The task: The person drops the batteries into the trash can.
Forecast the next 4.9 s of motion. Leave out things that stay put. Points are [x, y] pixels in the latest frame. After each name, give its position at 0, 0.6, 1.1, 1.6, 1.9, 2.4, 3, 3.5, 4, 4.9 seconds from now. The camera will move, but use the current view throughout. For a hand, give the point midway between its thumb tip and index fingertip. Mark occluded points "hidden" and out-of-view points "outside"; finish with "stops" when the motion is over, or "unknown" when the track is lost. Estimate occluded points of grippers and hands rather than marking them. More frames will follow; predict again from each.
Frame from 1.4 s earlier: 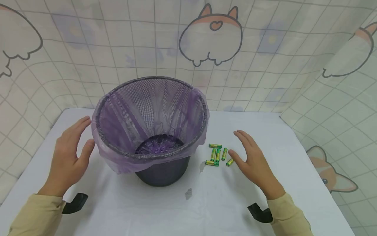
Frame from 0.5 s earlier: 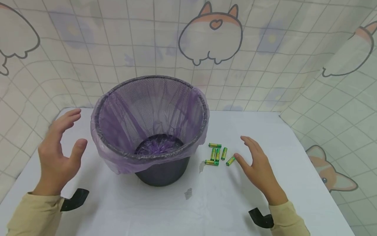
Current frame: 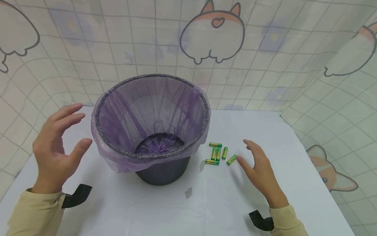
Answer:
left hand: [90, 125] [97, 127] [93, 124] [94, 125] [99, 126] [106, 126] [106, 126] [106, 128] stops
right hand: [238, 147] [239, 152] [238, 154] [236, 155] [235, 157] [233, 157] [230, 158] [230, 158] [229, 157] [230, 153]

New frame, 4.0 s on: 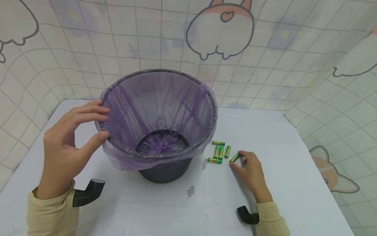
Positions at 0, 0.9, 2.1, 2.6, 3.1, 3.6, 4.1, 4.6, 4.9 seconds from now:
green and yellow battery: [234, 158] [236, 154] [239, 140] [239, 134] [239, 129] [236, 124] [230, 120] [220, 117] [212, 118]
left hand: [110, 125] [109, 127] [119, 127] [118, 127] [119, 129] stops
right hand: [232, 157] [233, 153] [237, 140] [237, 134] [238, 129] [234, 125] [229, 122] [220, 118] [212, 119]

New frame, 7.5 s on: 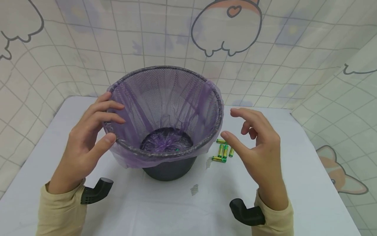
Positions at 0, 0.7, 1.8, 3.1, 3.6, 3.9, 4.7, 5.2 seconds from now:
right hand: [226, 123] [232, 129] [241, 134] [241, 137] [241, 140] [237, 144] [232, 148] [230, 147]

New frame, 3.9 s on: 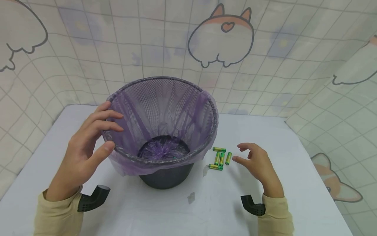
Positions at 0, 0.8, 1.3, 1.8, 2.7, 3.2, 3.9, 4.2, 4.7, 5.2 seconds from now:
green and yellow battery: [229, 158] [229, 158] [228, 158] [228, 157] [228, 154] [228, 151] [229, 146] [229, 145] [230, 143] [232, 141]
right hand: [233, 151] [228, 155] [227, 154] [226, 156] [226, 152] [226, 150] [227, 145] [227, 144] [228, 143] [230, 141]

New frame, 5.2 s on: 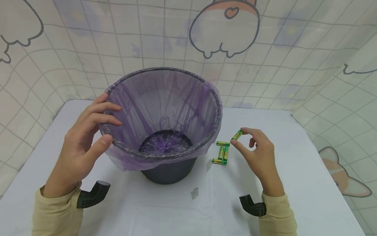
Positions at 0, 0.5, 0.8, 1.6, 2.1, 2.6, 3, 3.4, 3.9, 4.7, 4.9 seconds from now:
green and yellow battery: [237, 135] [240, 134] [241, 133] [242, 133] [243, 132] [244, 132] [244, 133] [245, 133] [243, 129] [236, 128] [235, 127]
right hand: [234, 135] [238, 134] [238, 134] [239, 133] [240, 133] [241, 133] [242, 134] [242, 134] [240, 130] [234, 129] [232, 128]

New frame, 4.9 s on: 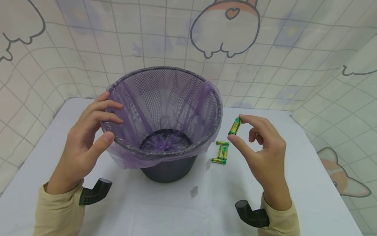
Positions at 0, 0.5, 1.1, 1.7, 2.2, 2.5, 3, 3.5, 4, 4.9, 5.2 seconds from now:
green and yellow battery: [234, 127] [230, 123] [224, 120] [218, 119] [217, 119] [217, 119] [216, 119] [216, 119] hidden hidden hidden
right hand: [232, 127] [228, 124] [222, 122] [217, 120] [215, 120] [215, 121] [215, 120] [214, 120] [214, 120] [222, 122] [225, 123]

